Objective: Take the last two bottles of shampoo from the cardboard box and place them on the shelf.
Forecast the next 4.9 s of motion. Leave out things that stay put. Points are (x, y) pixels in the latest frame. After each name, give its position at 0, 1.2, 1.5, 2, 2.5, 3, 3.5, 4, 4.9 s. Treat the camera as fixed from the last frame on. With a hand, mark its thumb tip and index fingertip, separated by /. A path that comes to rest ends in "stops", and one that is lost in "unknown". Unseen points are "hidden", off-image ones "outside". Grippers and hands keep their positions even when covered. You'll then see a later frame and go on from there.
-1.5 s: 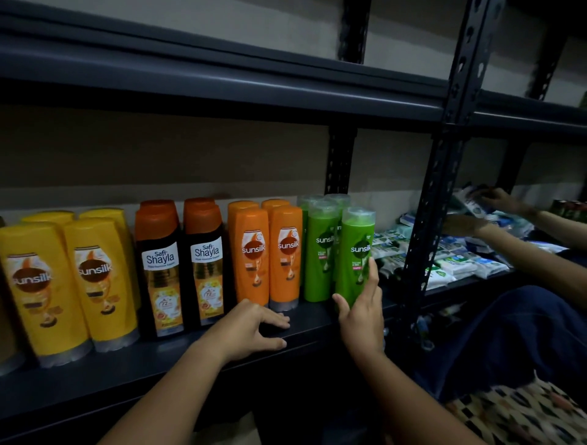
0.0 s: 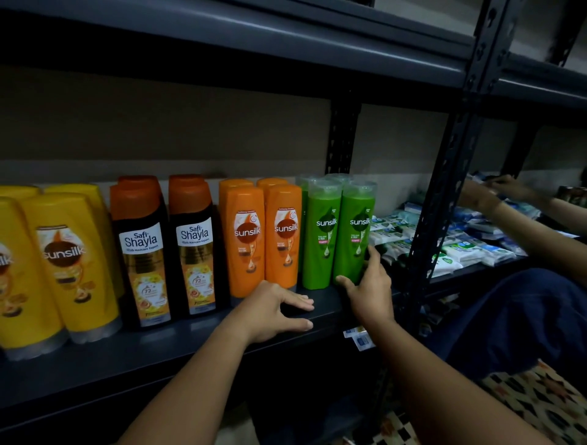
left hand: (311, 325)/(315, 304) (312, 325)/(315, 303) (312, 325)/(315, 304) (311, 324)/(313, 304) (311, 325)/(315, 305) (312, 324)/(313, 303) (312, 325)/(314, 304) (310, 324)/(313, 303) (257, 337)/(262, 312)
right hand: (339, 277)/(369, 244) (336, 274)/(363, 241) (332, 278)/(349, 254) (300, 275)/(341, 244) (313, 271)/(343, 247) (341, 265)/(365, 241) (306, 266)/(337, 244) (332, 262)/(356, 248) (272, 280)/(300, 258)

